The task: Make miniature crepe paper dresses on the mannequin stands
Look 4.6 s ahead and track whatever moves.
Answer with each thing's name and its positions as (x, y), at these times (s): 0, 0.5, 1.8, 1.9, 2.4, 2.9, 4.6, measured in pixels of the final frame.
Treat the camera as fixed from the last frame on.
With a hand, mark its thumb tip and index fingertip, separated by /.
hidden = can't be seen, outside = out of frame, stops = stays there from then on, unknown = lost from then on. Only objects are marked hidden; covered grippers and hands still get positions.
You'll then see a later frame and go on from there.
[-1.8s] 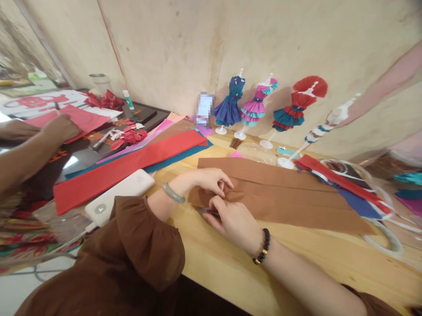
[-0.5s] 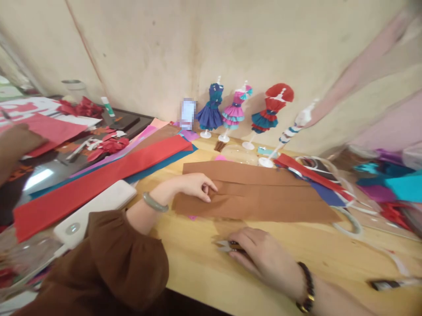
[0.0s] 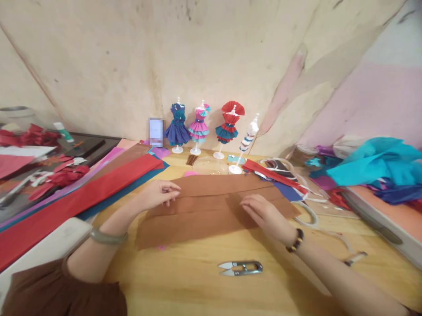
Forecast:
brown crepe paper: (211, 207) (203, 209) (224, 221) (226, 222) (218, 232) (216, 227) (226, 199)
folded pink crepe paper: (189, 174) (189, 174) (189, 174) (189, 174) (189, 174) (189, 174) (105, 186)
left hand: (179, 194)/(179, 192) (169, 188)/(169, 181) (171, 244)/(178, 233) (172, 245)/(182, 230) (186, 218)/(181, 215) (178, 226)/(174, 222) (148, 170)/(144, 157)
right hand: (245, 207)/(240, 208) (231, 204)/(229, 199) (262, 235)/(254, 227) (262, 249)/(255, 243) (260, 204)/(249, 194) (253, 199)/(251, 200) (246, 196)/(242, 188)

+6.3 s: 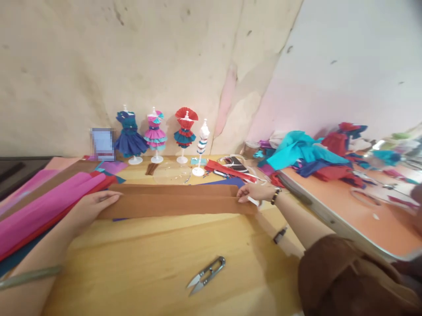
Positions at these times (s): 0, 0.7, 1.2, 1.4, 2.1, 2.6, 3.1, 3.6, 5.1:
brown crepe paper: (179, 201) (184, 196) (180, 201) (171, 200) (168, 199) (165, 201) (175, 207) stops
mannequin with white and teal dress: (202, 143) (202, 143) (202, 143) (202, 143) (203, 147) (180, 142) (124, 199) (132, 204) (126, 199)
right hand: (238, 201)/(239, 202) (247, 188)/(246, 189) (235, 183)/(233, 182) (199, 191)/(196, 184) (194, 162)/(196, 159) (177, 165)/(178, 171) (146, 223)/(152, 230) (151, 227)/(156, 234) (158, 212)/(156, 219)

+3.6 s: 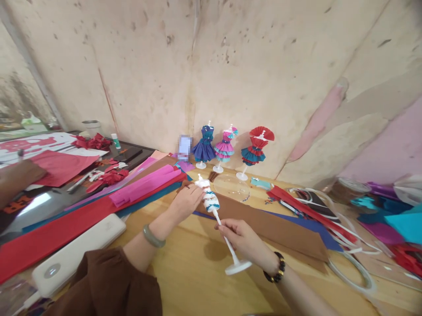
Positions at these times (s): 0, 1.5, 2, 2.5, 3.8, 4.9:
mannequin with white and teal dress: (210, 201) (212, 195) (208, 201) (230, 183) (180, 168) (203, 178)
left hand: (203, 195)/(205, 196) (196, 185)/(196, 193) (206, 187)/(204, 196) (222, 211)/(212, 220) (189, 182)/(196, 184) (206, 197)/(211, 191)
right hand: (216, 227)/(217, 236) (229, 218)/(223, 222) (215, 228)/(214, 235) (246, 206)/(241, 207) (193, 217)/(190, 221) (209, 198)/(208, 202)

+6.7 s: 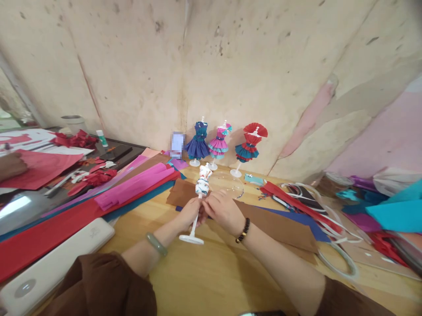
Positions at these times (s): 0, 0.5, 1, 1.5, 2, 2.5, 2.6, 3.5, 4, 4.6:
brown crepe paper: (251, 217) (251, 217) (251, 217) (236, 217) (236, 208) (234, 209) (234, 209) (234, 209) (232, 207) (241, 210)
mannequin with white and teal dress: (202, 187) (201, 187) (200, 184) (203, 186) (194, 180) (207, 186) (210, 189) (201, 174) (199, 176) (195, 172)
left hand: (206, 201)/(207, 208) (206, 200)/(207, 207) (207, 198)/(205, 205) (206, 203)/(207, 213) (201, 195)/(204, 208) (211, 204)/(212, 209) (214, 207)/(213, 212) (203, 194)/(206, 194) (203, 194)/(206, 193) (202, 189)/(197, 195)
right hand: (206, 200)/(207, 208) (267, 186)/(273, 198) (268, 196)/(273, 206) (225, 208)/(221, 205) (245, 197)/(242, 199) (236, 198)/(233, 189) (233, 197)/(229, 182) (237, 186)/(233, 180) (237, 195)/(229, 193) (240, 190)/(239, 193)

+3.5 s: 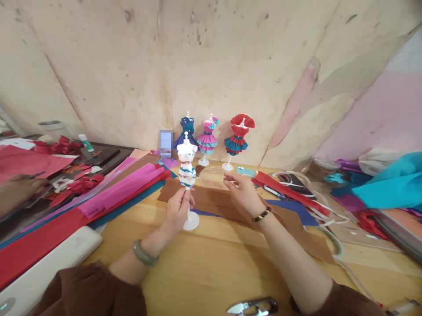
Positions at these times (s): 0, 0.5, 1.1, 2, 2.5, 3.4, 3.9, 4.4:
mannequin with white and teal dress: (187, 172) (186, 174) (181, 170) (178, 169) (183, 168) (206, 181) (211, 184) (213, 183)
left hand: (190, 192)/(195, 192) (190, 192)/(195, 190) (188, 187)/(185, 194) (183, 185)/(186, 188) (185, 187)/(187, 191) (200, 199)/(200, 209) stops
right hand: (225, 181)/(221, 175) (227, 189)/(219, 188) (227, 184)/(227, 187) (225, 194)/(221, 188) (223, 202)/(216, 193) (232, 173)/(229, 167) (234, 171)/(231, 171) (229, 177)/(227, 179)

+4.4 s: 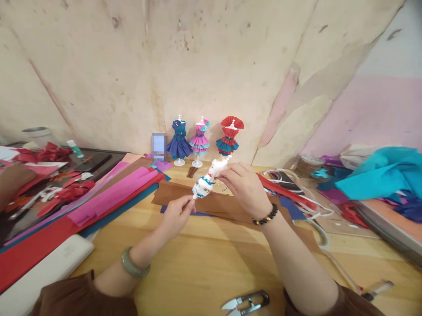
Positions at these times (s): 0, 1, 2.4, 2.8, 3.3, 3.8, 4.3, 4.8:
brown crepe paper: (221, 205) (221, 205) (215, 206) (209, 204) (214, 200) (220, 205) (215, 205) (221, 202)
mannequin with white and teal dress: (204, 184) (192, 178) (185, 176) (186, 176) (189, 178) (185, 178) (185, 178) (180, 175)
left hand: (194, 202)/(194, 213) (189, 195)/(189, 204) (187, 193)/(184, 194) (188, 193)/(189, 195) (188, 197)/(191, 201) (188, 196)/(188, 199) (188, 196)/(187, 197) (185, 193)/(183, 194)
right hand: (220, 178)/(218, 179) (236, 182)/(232, 176) (206, 202)/(207, 208) (205, 207)/(201, 207) (204, 215)/(202, 217) (220, 190)/(214, 189) (214, 200)/(209, 201) (226, 186)/(220, 180)

